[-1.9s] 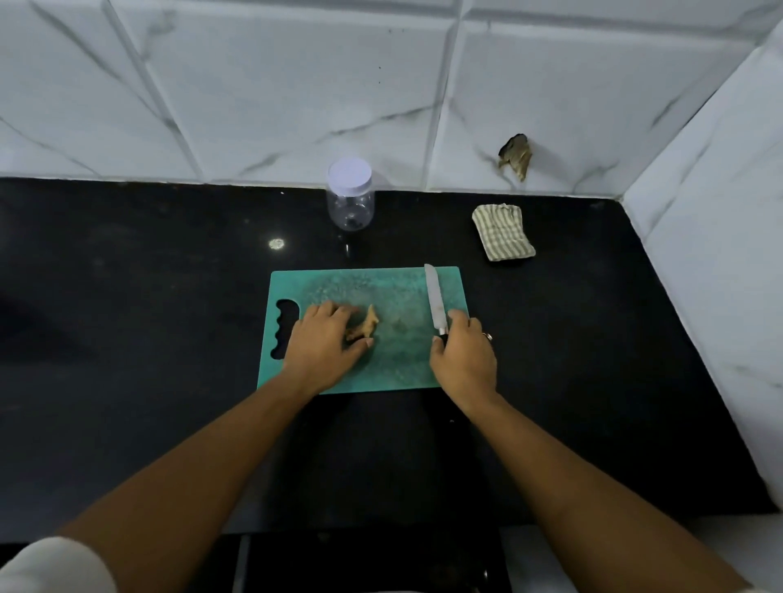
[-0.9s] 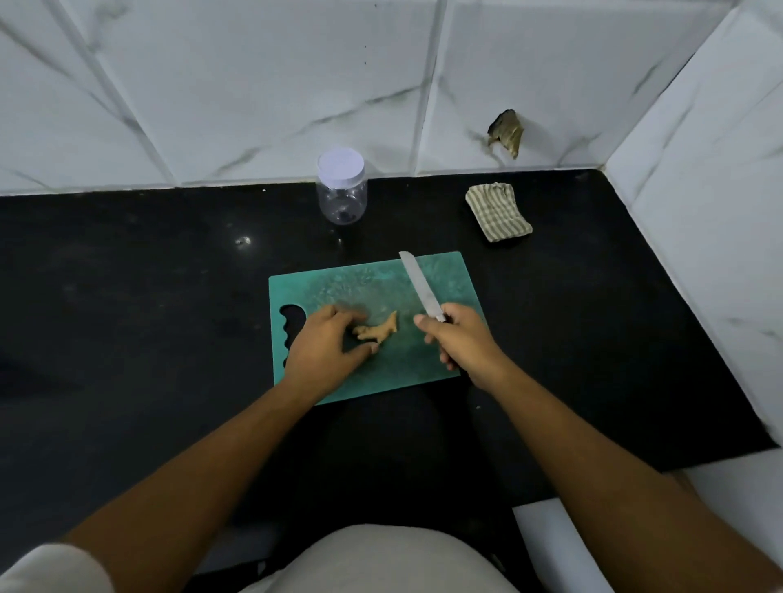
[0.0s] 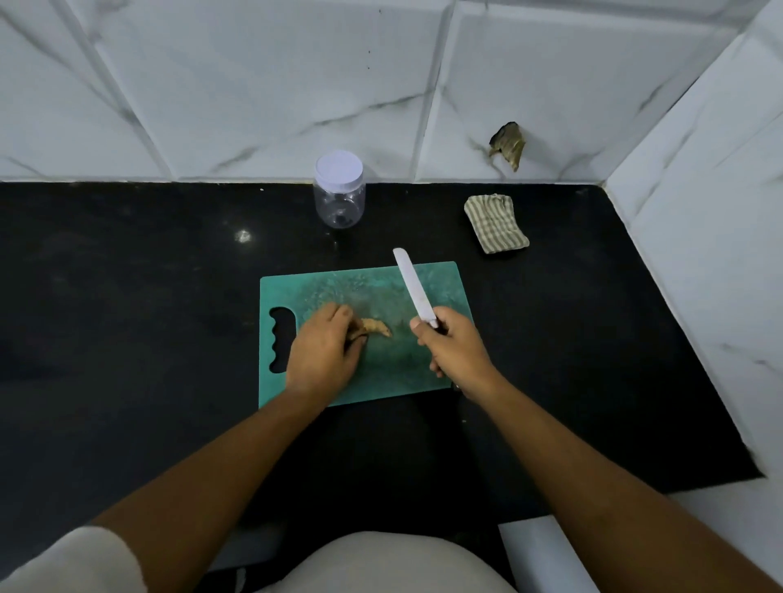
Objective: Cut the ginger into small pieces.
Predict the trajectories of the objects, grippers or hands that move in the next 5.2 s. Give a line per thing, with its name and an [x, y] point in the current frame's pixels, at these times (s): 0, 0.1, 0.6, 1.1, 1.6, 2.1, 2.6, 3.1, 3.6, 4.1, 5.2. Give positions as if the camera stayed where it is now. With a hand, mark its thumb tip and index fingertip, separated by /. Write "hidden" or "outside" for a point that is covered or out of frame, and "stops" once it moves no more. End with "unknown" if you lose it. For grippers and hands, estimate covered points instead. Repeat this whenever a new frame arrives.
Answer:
kitchen knife: [420, 298] [422, 306] [434, 320] [423, 334] [420, 337] [420, 336] [421, 336] [415, 333] [417, 338] [417, 339] [432, 338]
ginger root: [371, 328] [372, 328] [392, 331] [397, 328] [397, 329] [397, 328] [397, 328] [396, 328] [397, 330] [397, 332] [391, 325]
left hand: [362, 336]/[353, 330] [366, 344]/[358, 336] [383, 339]/[382, 321] [391, 327]/[384, 316] [391, 328]/[384, 315] [390, 330]/[384, 320] [389, 330]/[384, 320] [391, 329]/[384, 319] [390, 330]/[383, 319] [390, 333]/[382, 321] [388, 322]/[378, 321]
right hand: [417, 319]/[420, 326] [421, 327]/[423, 332] [445, 345]/[440, 314] [443, 370]/[434, 328] [444, 374]/[434, 333] [446, 375]/[436, 333] [447, 380]/[436, 337] [438, 380]/[432, 333] [445, 382]/[433, 337] [450, 388]/[434, 338] [446, 369]/[441, 329]

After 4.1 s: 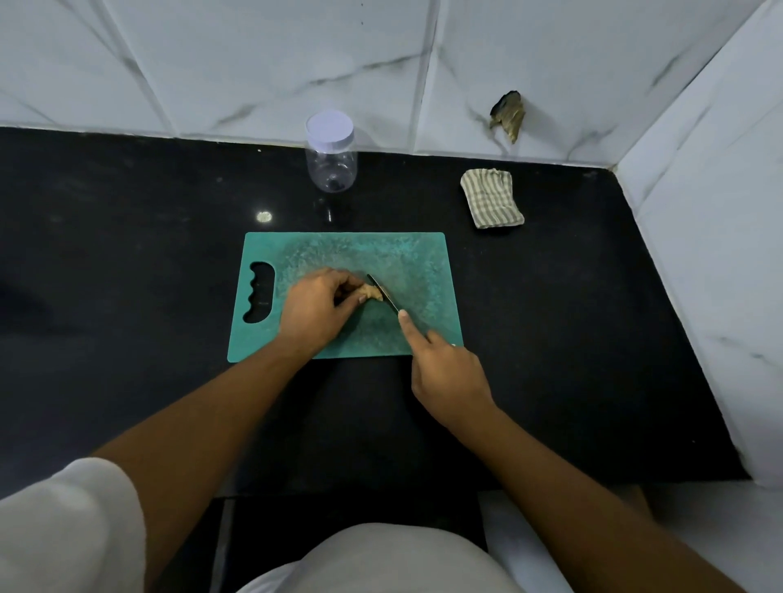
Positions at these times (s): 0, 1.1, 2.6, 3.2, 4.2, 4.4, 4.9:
kitchen knife: [390, 302] [404, 300] [411, 283] [404, 273] [395, 266] [395, 267] [400, 276]
ginger root: [369, 292] [364, 284] [369, 273] [378, 274] [387, 299] stops
left hand: [365, 295]/[359, 283] [363, 283]/[355, 282] [370, 286]/[371, 278] [380, 279]/[386, 274] [395, 293]/[400, 295] [394, 294]/[398, 294] [398, 299]/[398, 295]
right hand: [419, 354]/[408, 302] [415, 333]/[414, 292] [420, 318]/[412, 306] [402, 293]/[419, 320] [400, 293]/[424, 310] [401, 291]/[424, 314] [405, 294]/[425, 330]

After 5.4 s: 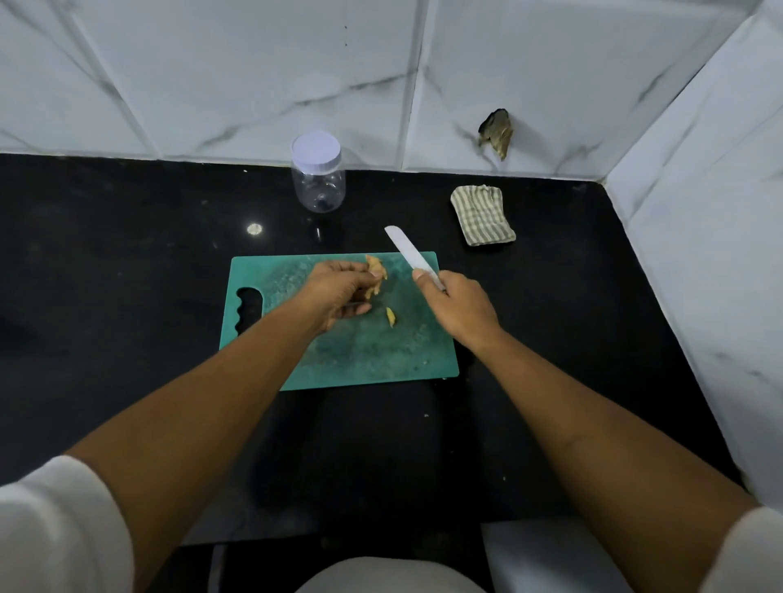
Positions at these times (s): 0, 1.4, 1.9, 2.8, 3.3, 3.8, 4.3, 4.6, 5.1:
kitchen knife: [415, 258] [382, 294] [365, 315] [351, 321] [343, 316] [342, 314] [345, 309] [356, 317] [344, 321]
ginger root: [374, 274] [339, 316] [331, 311] [330, 316] stops
left hand: [380, 277]/[375, 272] [337, 316]/[338, 306] [328, 321]/[327, 300] [331, 324]/[330, 305] stops
right hand: [418, 269]/[436, 303] [398, 328]/[388, 306] [383, 352]/[379, 311] [363, 368]/[369, 323] [354, 366]/[362, 320] [354, 379]/[361, 322] [351, 359]/[361, 316] [359, 361]/[369, 321] [352, 374]/[362, 327]

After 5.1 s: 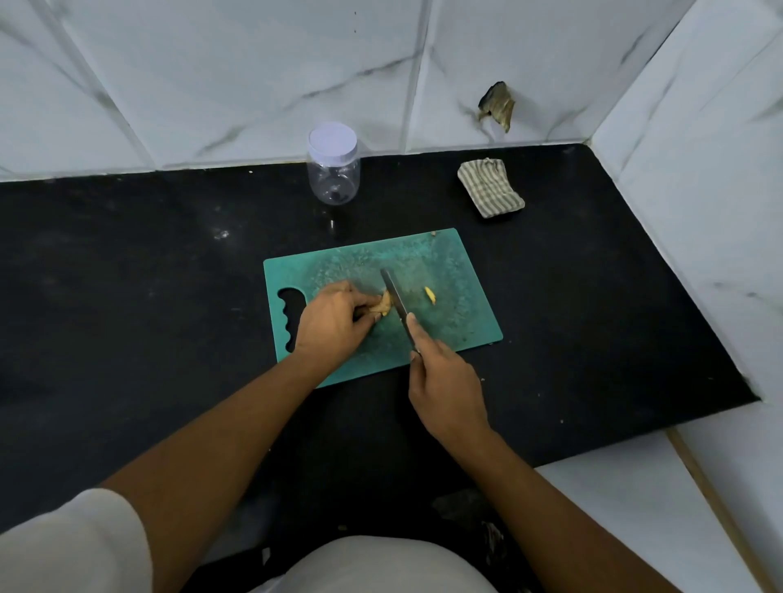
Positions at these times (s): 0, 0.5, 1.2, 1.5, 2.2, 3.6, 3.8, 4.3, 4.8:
left hand: [376, 310]/[377, 291] [375, 313]/[374, 294] [376, 314]/[373, 301] [375, 314]/[373, 300] [374, 317]/[371, 302] stops
right hand: [416, 353]/[416, 307] [419, 368]/[414, 311] [414, 364]/[414, 316] [414, 368]/[414, 320] [408, 362]/[408, 312] [410, 371]/[410, 321] [408, 377]/[409, 326] [410, 376]/[408, 320] [414, 355]/[413, 314]

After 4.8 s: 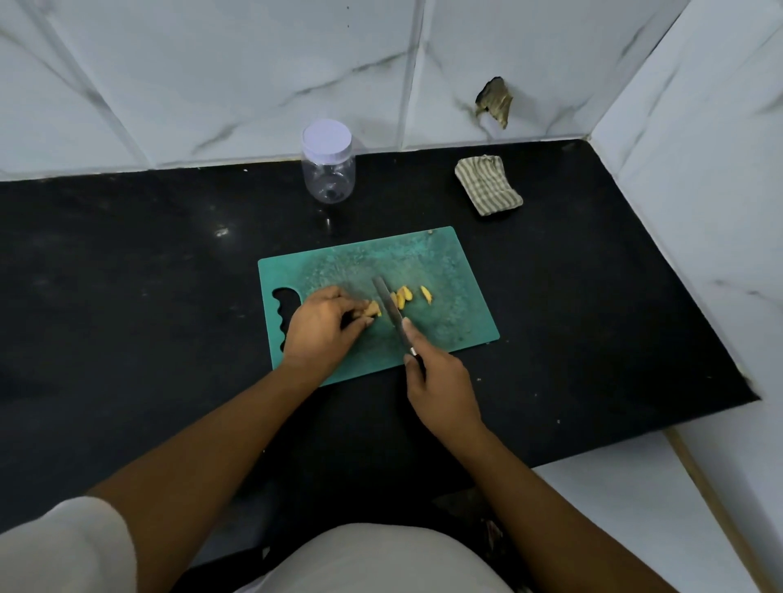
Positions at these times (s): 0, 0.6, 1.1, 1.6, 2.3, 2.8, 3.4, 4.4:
kitchen knife: [394, 313] [389, 318] [384, 317] [380, 313] [385, 314] [399, 313] [375, 323] [365, 310]
right hand: [410, 356]/[409, 314] [410, 369]/[407, 321] [410, 378]/[406, 323] [409, 377]/[404, 318] [401, 356]/[398, 319] [418, 359]/[415, 314] [408, 386]/[397, 332] [395, 376]/[385, 314]

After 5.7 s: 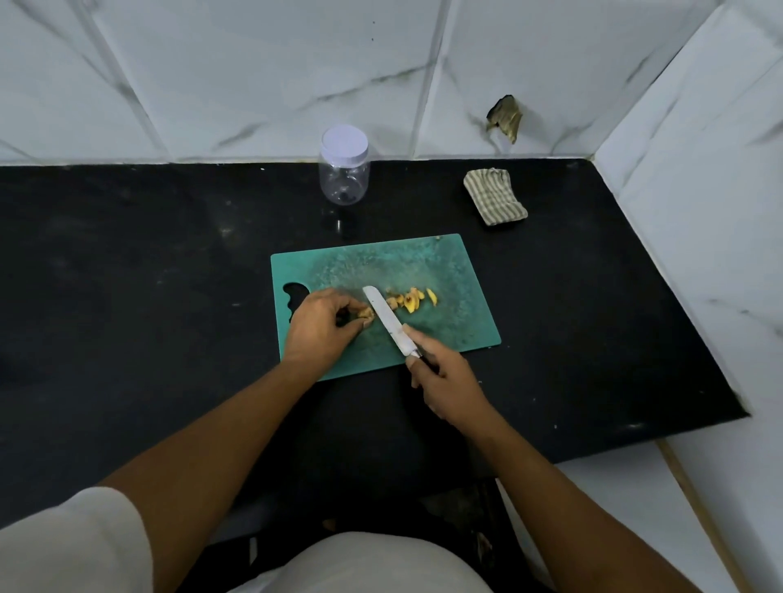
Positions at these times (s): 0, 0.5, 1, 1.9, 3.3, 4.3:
kitchen knife: [391, 324] [411, 308] [377, 324] [367, 311] [446, 298] [465, 283]
ginger root: [366, 315] [365, 317] [363, 318] [362, 316] [401, 300] [423, 303]
left hand: [370, 323]/[365, 309] [362, 322]/[358, 308] [360, 319]/[358, 310] [359, 317]/[358, 315] [399, 303]/[395, 292] [422, 310]/[426, 301]
right hand: [412, 357]/[407, 321] [427, 352]/[424, 310] [404, 376]/[398, 329] [395, 378]/[388, 318] [453, 330]/[457, 294] [476, 313]/[473, 279]

